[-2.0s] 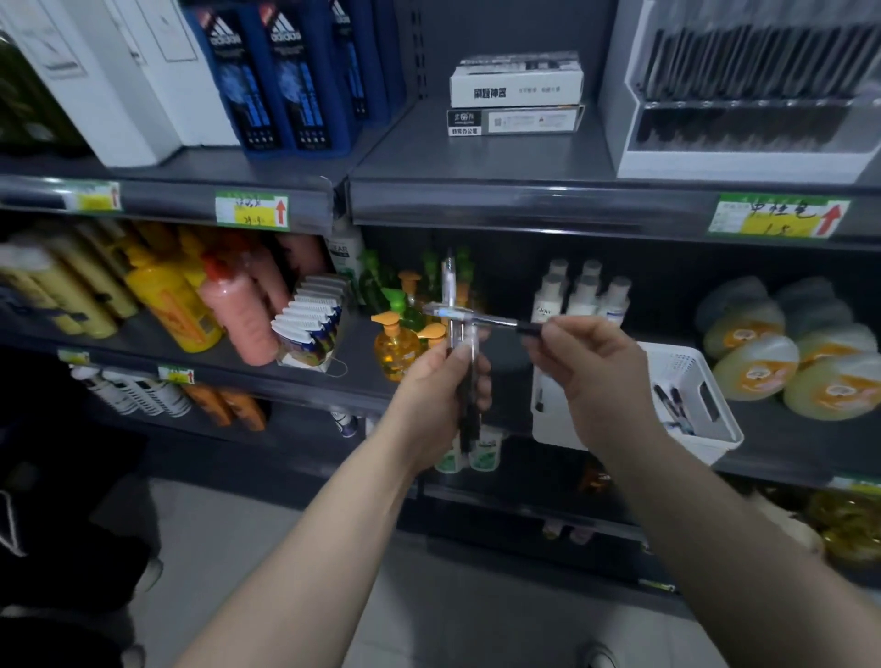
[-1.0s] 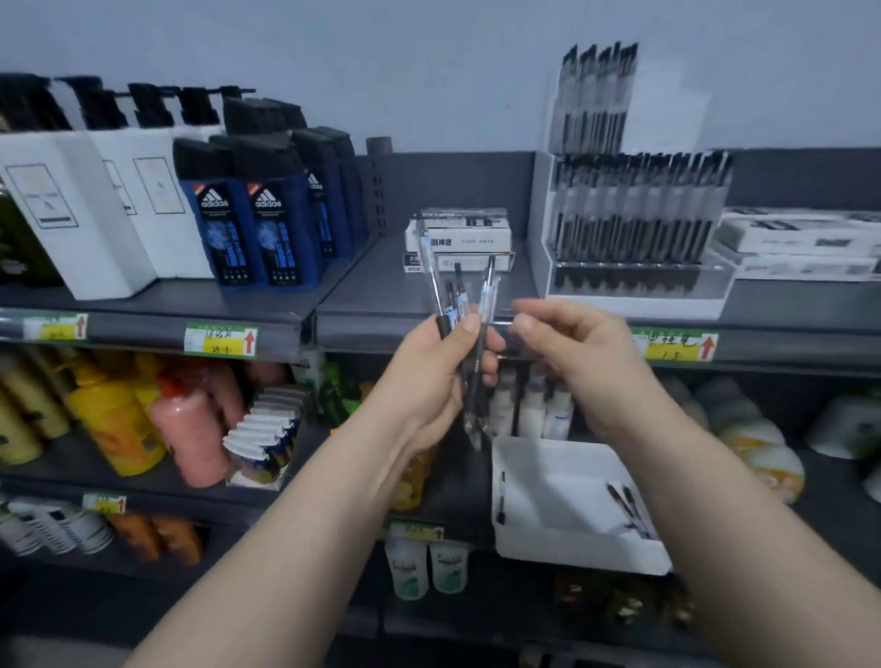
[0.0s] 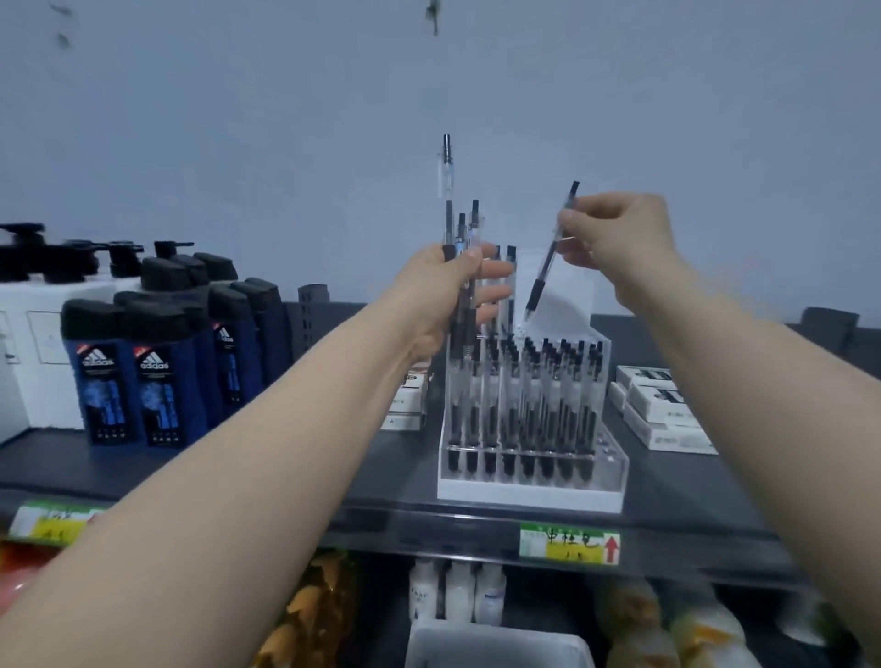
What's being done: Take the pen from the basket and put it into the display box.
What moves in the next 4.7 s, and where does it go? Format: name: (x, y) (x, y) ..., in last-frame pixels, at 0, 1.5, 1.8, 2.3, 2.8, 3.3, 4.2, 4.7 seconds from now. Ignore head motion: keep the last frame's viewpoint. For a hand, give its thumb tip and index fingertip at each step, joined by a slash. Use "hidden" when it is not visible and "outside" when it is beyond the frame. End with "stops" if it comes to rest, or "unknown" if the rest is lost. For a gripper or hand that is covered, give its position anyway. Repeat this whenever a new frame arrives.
bunch of black gel pens: (460, 262) (459, 267) (463, 269) (468, 266) (481, 274) (464, 271) (470, 281) (481, 267)
black gel pen: (551, 258) (537, 267) (525, 290) (524, 290) (529, 291) (529, 291) hidden hidden
black gel pen: hidden hidden hidden hidden (490, 275) (546, 221) (524, 288) (528, 289)
left hand: (479, 246)/(497, 256) (475, 247)/(494, 252) (480, 249)/(498, 254) (485, 248)/(502, 251) (498, 248)/(514, 267) (486, 253)/(505, 268) (491, 258)/(514, 274) (502, 253)/(523, 267)
right hand: (560, 213)/(563, 210) (539, 269)/(539, 268) (524, 297)/(528, 299) (521, 301)/(525, 310) (507, 232)/(501, 249) (556, 185)/(559, 190) (525, 279)/(528, 274) (523, 224)/(521, 230)

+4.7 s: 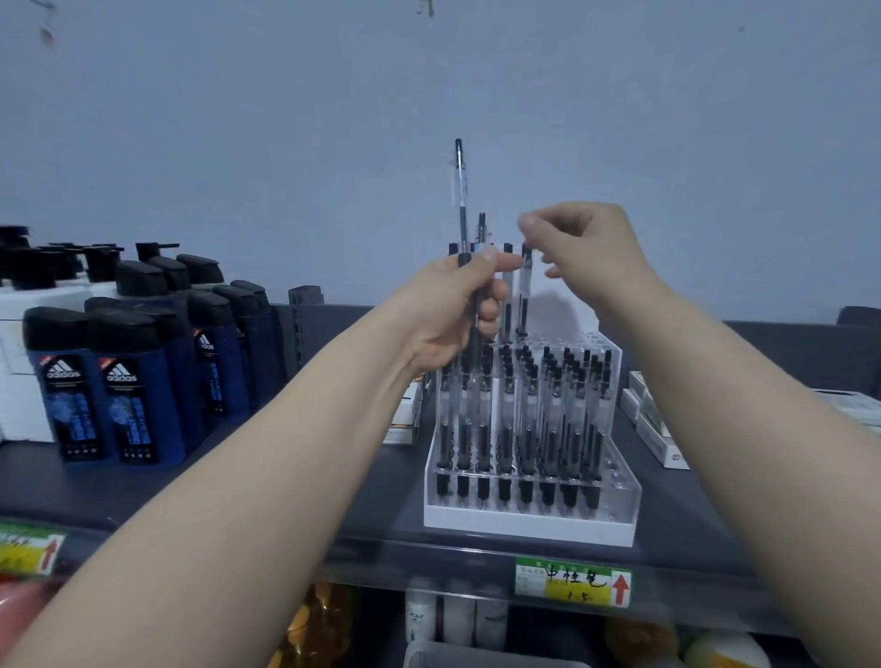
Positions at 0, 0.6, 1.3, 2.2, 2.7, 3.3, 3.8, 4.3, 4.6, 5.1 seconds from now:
black gel pen: hidden (539, 230) (530, 289) hidden hidden hidden hidden hidden hidden hidden
black gel pen: hidden (458, 213) (470, 227) (499, 225) (532, 264) (543, 244) (534, 294) (527, 297) (527, 297) hidden
left hand: (494, 253)/(519, 268) (486, 256)/(506, 273) (486, 274)/(501, 292) (504, 274)/(495, 266) (463, 293)/(471, 290) (487, 267)/(486, 269) (439, 336)/(444, 336) (431, 330)/(435, 325) (427, 422)/(427, 377) outside/(423, 665)
right hand: (519, 219)/(518, 227) (546, 197)/(555, 183) (526, 276)/(533, 260) (504, 198)/(502, 206) (538, 248)/(532, 239) (543, 231)/(542, 222) (531, 296)/(535, 288) (530, 287)/(545, 274) (585, 393)/(607, 324) outside

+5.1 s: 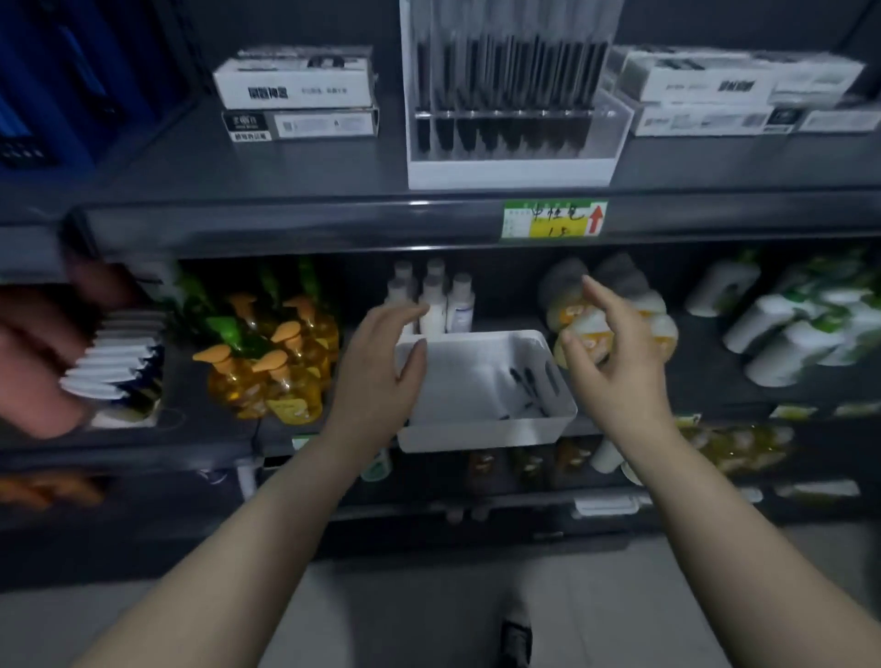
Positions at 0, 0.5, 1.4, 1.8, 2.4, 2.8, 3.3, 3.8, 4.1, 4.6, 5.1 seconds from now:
bunch of black gel pens: hidden hidden (481, 397) (501, 399) (475, 375) (444, 346) (408, 345) (434, 344) (444, 370) (369, 398) (327, 436)
black gel pen: hidden hidden (489, 365) (489, 365) (489, 365) (477, 368) (455, 401) (486, 328) (506, 325) (418, 367) (350, 416)
black gel pen: hidden hidden hidden (463, 405) (463, 405) (463, 405) (451, 407) (492, 343) (502, 356) (395, 390) hidden
left hand: (418, 336)/(423, 304) (429, 401)/(428, 377) (484, 397)/(476, 402) (490, 417)/(487, 415) (465, 380)/(464, 385) (446, 357)/(447, 367) (417, 355)/(429, 364) (446, 355)/(448, 373) (457, 383)/(464, 387) (387, 391)/(408, 380) (346, 431)/(367, 431)
right hand: (568, 328)/(582, 277) (533, 387)/(529, 352) (493, 390)/(486, 388) (519, 363)/(508, 341) (529, 358)/(514, 347) (495, 381)/(490, 376) (468, 398)/(461, 399) (494, 347)/(487, 344) (488, 335)/(489, 328) (408, 359)/(394, 354) (343, 400)/(328, 388)

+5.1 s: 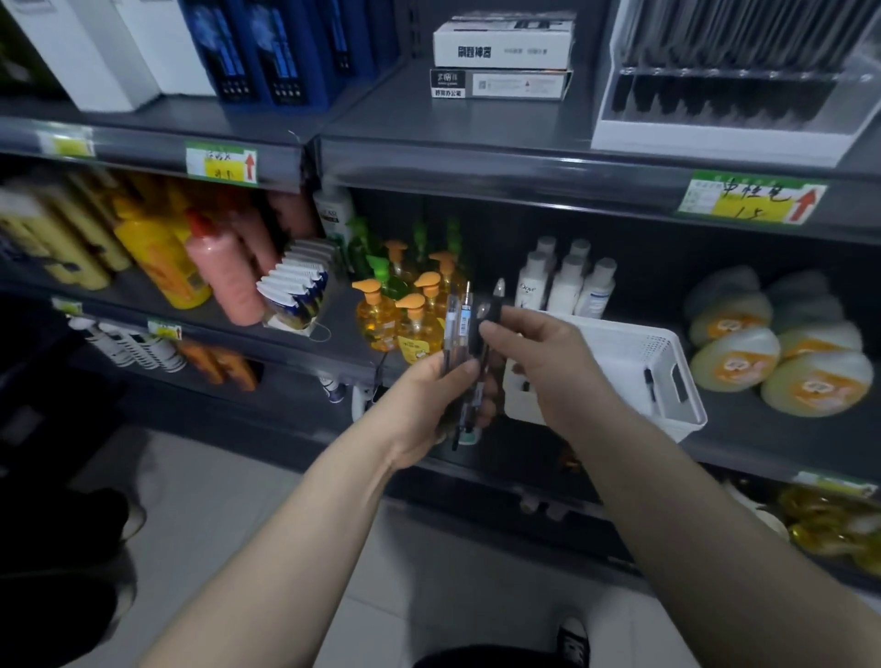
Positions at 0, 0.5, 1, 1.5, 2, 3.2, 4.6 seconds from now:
bunch of black gel pens: (460, 361) (427, 354) (447, 318) (462, 305) (498, 288) outside outside
black gel pen: (489, 344) (517, 319) (482, 323) hidden hidden hidden hidden
black gel pen: hidden hidden hidden hidden (523, 283) outside hidden
left hand: (476, 362)/(496, 366) (455, 353)/(479, 347) (471, 302)/(486, 293) (487, 301)/(505, 293) (531, 287)/(551, 290) outside outside
right hand: (485, 331)/(473, 318) (545, 289)/(541, 291) (513, 350)/(514, 343) (504, 352)/(512, 351) (543, 248)/(528, 265) outside outside

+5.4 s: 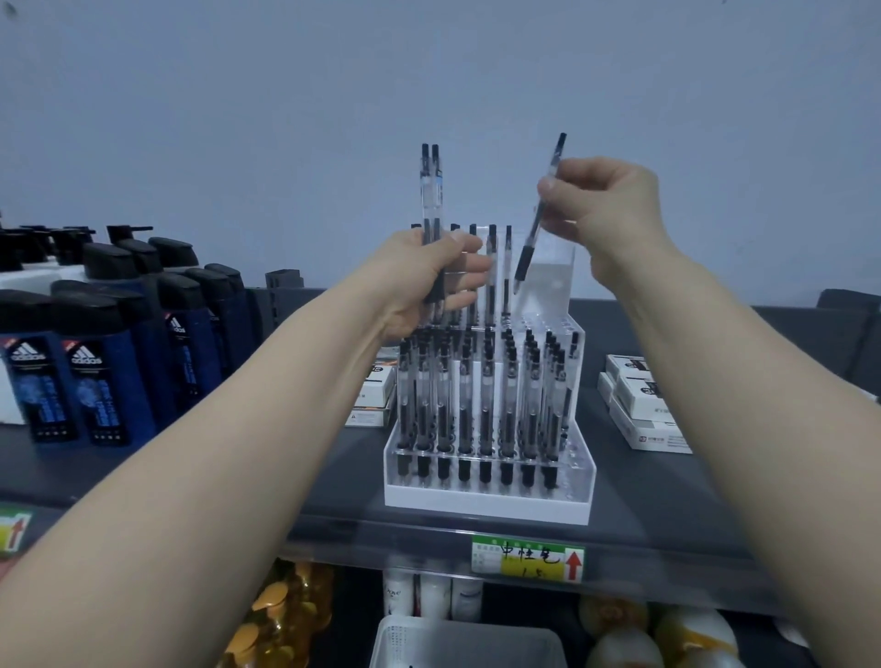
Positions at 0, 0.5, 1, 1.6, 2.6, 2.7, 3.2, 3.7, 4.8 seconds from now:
bunch of black gel pens: (432, 227) (438, 237) (467, 242) hidden hidden hidden hidden hidden hidden
black gel pen: (538, 213) (508, 273) (507, 279) hidden hidden hidden hidden hidden hidden
black gel pen: hidden hidden hidden (498, 239) (514, 268) (512, 270) hidden hidden hidden
black gel pen: hidden hidden hidden (461, 229) (462, 232) (463, 233) (482, 233) (531, 223) (510, 277)
left hand: (465, 236)/(478, 249) (466, 245)/(484, 259) (489, 256)/(505, 273) (489, 253)/(498, 261) (492, 255)/(506, 262) (493, 255)/(507, 263) (506, 254)/(524, 276) (463, 236)/(459, 231) (406, 288)/(404, 276)
right hand: (538, 182)/(549, 172) (500, 264)/(509, 256) (496, 204)/(495, 207) (497, 210)/(498, 215) (510, 266)/(518, 262) (510, 271)/(516, 266) (496, 206)/(488, 201) (525, 193)/(539, 181) (509, 267)/(531, 240)

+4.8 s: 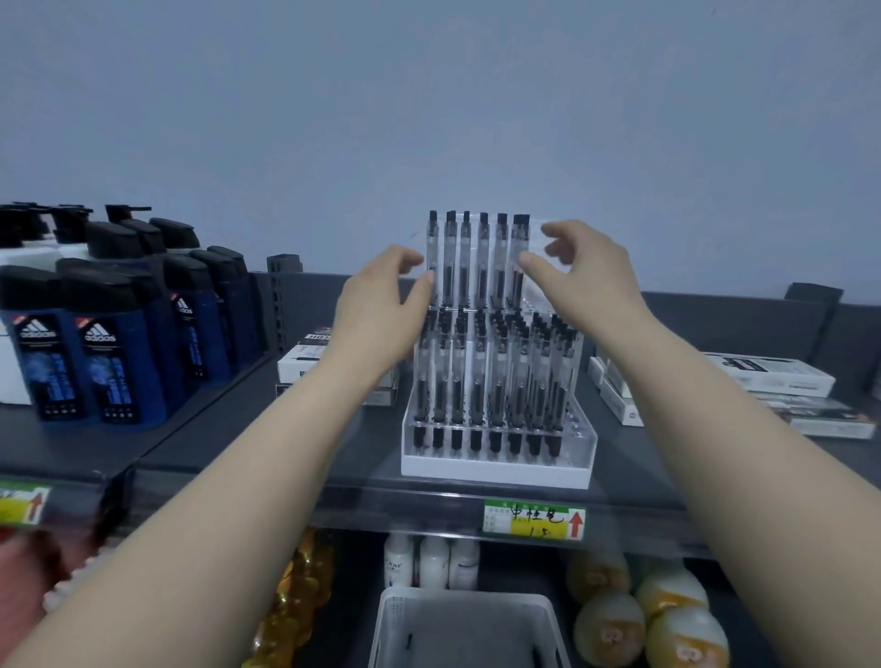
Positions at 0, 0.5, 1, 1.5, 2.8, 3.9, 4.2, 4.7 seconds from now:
bunch of black gel pens: hidden hidden hidden hidden (461, 624) outside outside outside
left hand: (426, 271)/(421, 260) (411, 520)/(401, 459) outside/(371, 655) outside/(410, 640) (436, 653)/(447, 621) (408, 635)/(426, 645) (370, 649)/outside outside
right hand: (521, 253)/(540, 229) (577, 518)/(606, 441) outside/(575, 654) outside/(520, 625) outside (416, 640)/(411, 627) (361, 642)/(368, 651) (317, 638)/(309, 651)

